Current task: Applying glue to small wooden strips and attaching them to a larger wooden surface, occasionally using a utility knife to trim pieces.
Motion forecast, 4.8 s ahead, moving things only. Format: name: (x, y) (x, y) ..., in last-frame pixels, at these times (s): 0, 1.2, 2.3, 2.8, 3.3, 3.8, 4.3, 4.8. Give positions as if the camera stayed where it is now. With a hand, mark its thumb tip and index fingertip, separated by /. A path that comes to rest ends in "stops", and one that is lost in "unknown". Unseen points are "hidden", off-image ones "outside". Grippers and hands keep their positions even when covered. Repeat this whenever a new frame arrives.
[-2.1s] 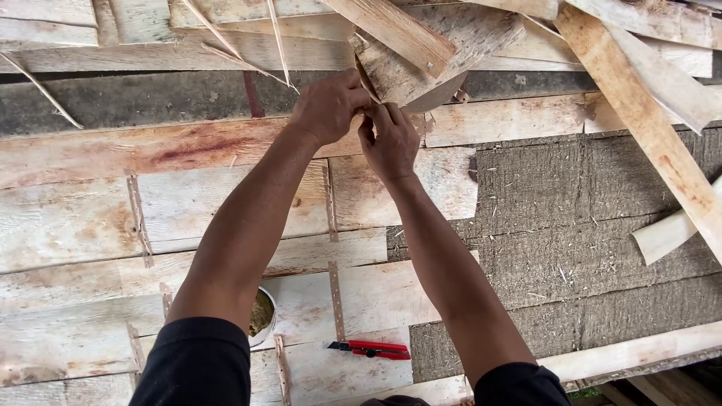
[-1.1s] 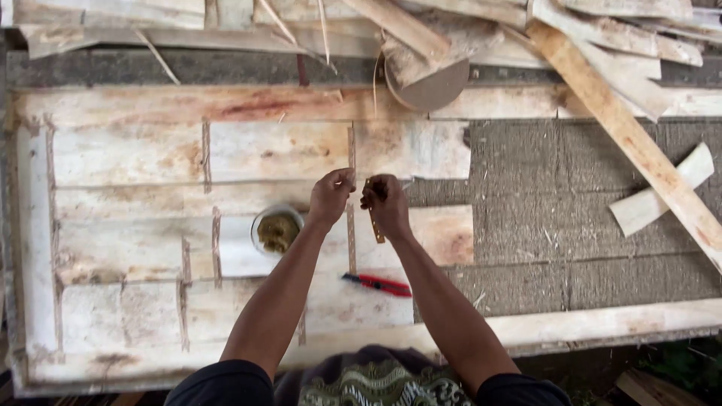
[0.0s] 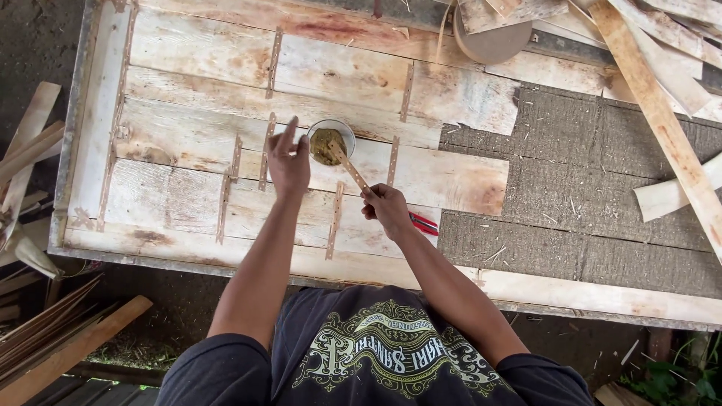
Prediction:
perforated brown tape strip: (351, 170) (363, 160) (416, 78) (412, 69) (409, 74) (410, 78) (408, 78) (405, 89)
left hand: (304, 138)/(296, 119) (344, 179)/(340, 144) (420, 49)/(426, 36) (414, 34)/(412, 45) (411, 52)/(415, 44) (411, 54)/(415, 44) (403, 47)/(407, 34) (409, 83)/(416, 64)
right hand: (364, 187)/(362, 197) (379, 172)/(377, 178) (408, 98)/(403, 107) (408, 87)/(403, 93) (404, 94)/(399, 101) stops

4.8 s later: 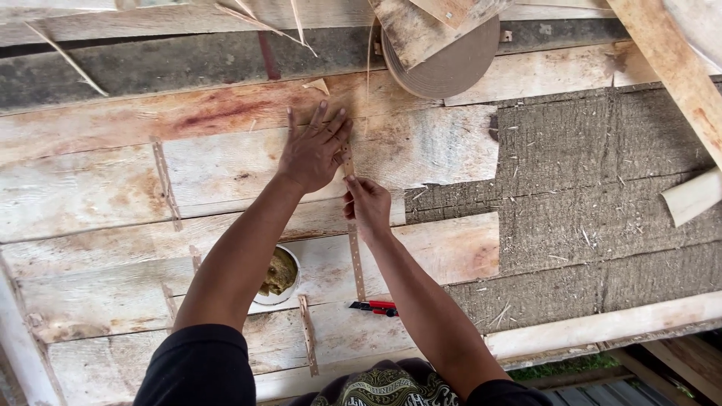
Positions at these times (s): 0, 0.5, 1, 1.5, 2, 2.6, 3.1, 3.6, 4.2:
perforated brown tape strip: (347, 162) (354, 160) (398, 153) (400, 151) (400, 151) (417, 166) (395, 269) (350, 316) (342, 326)
left hand: (350, 153)/(353, 121) (348, 165)/(351, 129) (344, 183)/(353, 143) (352, 181)/(356, 130) (363, 179)/(354, 122) (386, 259)/(365, 204) (387, 299)/(376, 277) (350, 329)/(347, 327) (342, 335)/(336, 335)
right hand: (347, 176)/(344, 183) (358, 173)/(357, 179) (397, 175)/(390, 179) (400, 170)/(393, 174) (399, 170)/(392, 175) (411, 188)/(404, 184) (401, 291)/(394, 287) (367, 324)/(361, 320) (353, 329)/(354, 324)

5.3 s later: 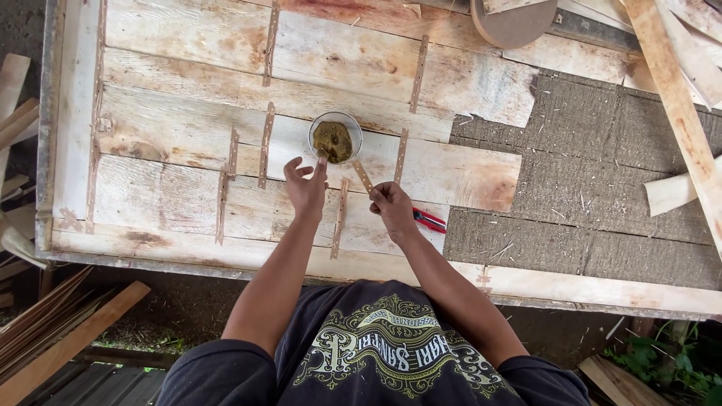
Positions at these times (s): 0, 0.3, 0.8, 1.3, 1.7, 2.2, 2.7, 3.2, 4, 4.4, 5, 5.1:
perforated brown tape strip: (363, 177) (391, 173) (420, 174) (373, 167) (376, 160) (431, 174) (433, 179) (439, 175) (349, 140) stops
white bowl with brown glue sponge: (335, 138) (350, 145) (433, 157) stops
left hand: (321, 158)/(298, 161) (333, 167)/(322, 153) (392, 159)/(390, 142) (352, 130)/(345, 101) (349, 133)/(346, 102) (422, 195)/(438, 161) (423, 206)/(441, 172) (424, 196)/(439, 154) (344, 167)/(343, 115) (343, 173)/(353, 127) stops
right hand: (372, 188)/(373, 192) (394, 186)/(396, 188) (420, 192)/(419, 194) (379, 176)/(379, 177) (381, 176)/(381, 178) (431, 188)/(429, 194) (436, 183)/(433, 190) (441, 196)/(438, 199) (350, 147)/(350, 154) stops

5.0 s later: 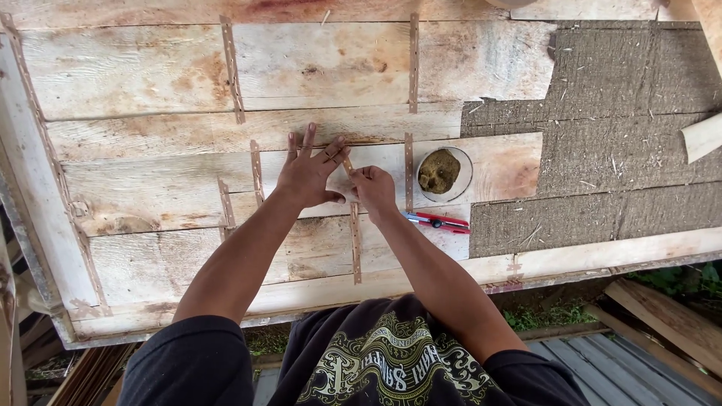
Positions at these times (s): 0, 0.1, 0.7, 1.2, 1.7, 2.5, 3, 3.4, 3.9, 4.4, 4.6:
perforated brown tape strip: (347, 165) (347, 163) (349, 162) (351, 162) (345, 152) (345, 152) (345, 152) (345, 152) (343, 145) stops
red utility knife: (438, 221) (438, 221) (438, 221) (438, 221) (410, 221) (362, 142) (357, 143) (367, 169) (378, 231) stops
left hand: (345, 202)/(347, 148) (344, 200)/(346, 148) (346, 197)/(347, 148) (349, 202)/(356, 155) (350, 187)/(348, 163) (350, 169)/(352, 167) (350, 169)/(352, 166) (349, 170)/(349, 168) (335, 158)/(330, 157) (335, 162)/(331, 162) (333, 164)/(330, 159)
right hand: (352, 171)/(352, 176) (353, 172)/(353, 177) (358, 174)/(358, 178) (388, 213)/(395, 204) (406, 220)/(412, 219) (368, 160)/(373, 160) (366, 159)/(370, 160) (373, 171)/(377, 173) (343, 139)/(347, 131) (344, 136)/(348, 129) (340, 126)/(347, 122)

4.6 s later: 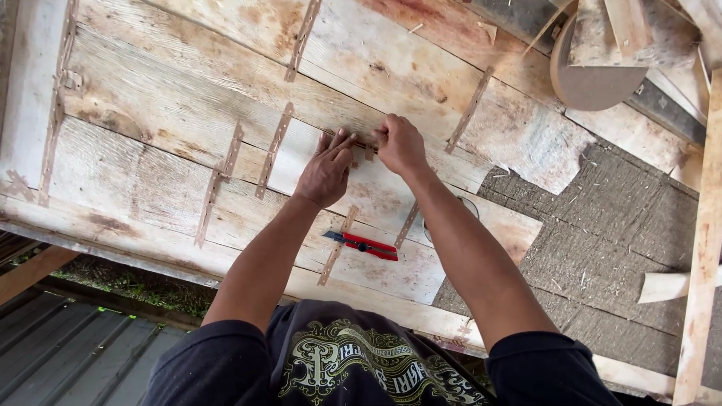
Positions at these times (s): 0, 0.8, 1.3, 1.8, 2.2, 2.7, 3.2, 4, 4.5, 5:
perforated brown tape strip: (368, 148) (374, 150) (451, 213) (449, 225) (448, 227) (453, 234) (450, 228) (448, 212) (404, 152) (382, 112)
left hand: (352, 164)/(351, 158) (363, 151)/(371, 152) (420, 208)/(426, 205) (445, 257)/(459, 228) (442, 255)/(458, 228) (462, 230)/(444, 233) (451, 220)/(444, 218) (457, 197)/(447, 200) (405, 141)/(400, 139) (389, 96)/(383, 94)
right hand: (375, 133)/(383, 132) (404, 135)/(392, 133) (464, 227)/(464, 226) (452, 233)/(457, 238) (452, 241)/(456, 244) (468, 247)/(469, 248) (466, 242)/(465, 245) (462, 244)/(467, 238) (413, 166)/(416, 160) (381, 124)/(380, 132)

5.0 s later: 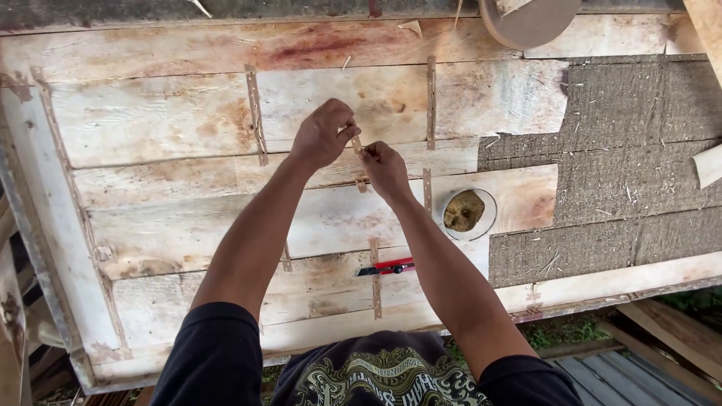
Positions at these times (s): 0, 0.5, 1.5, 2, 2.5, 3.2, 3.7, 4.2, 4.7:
left hand: (355, 129)/(349, 130) (360, 129)/(353, 129) (353, 165)/(361, 143) (357, 176)/(364, 150) (360, 179)/(366, 161) (354, 185)/(368, 158) (366, 198)/(369, 160) (369, 195)/(368, 159) (372, 196)/(370, 160)
right hand: (361, 154)/(363, 160) (365, 157)/(367, 160) (361, 159)/(367, 162) (366, 154)/(370, 150) (358, 137)/(374, 135) (358, 146)/(376, 133) (365, 119)/(376, 120) (354, 58)/(359, 58) (378, 32)/outside

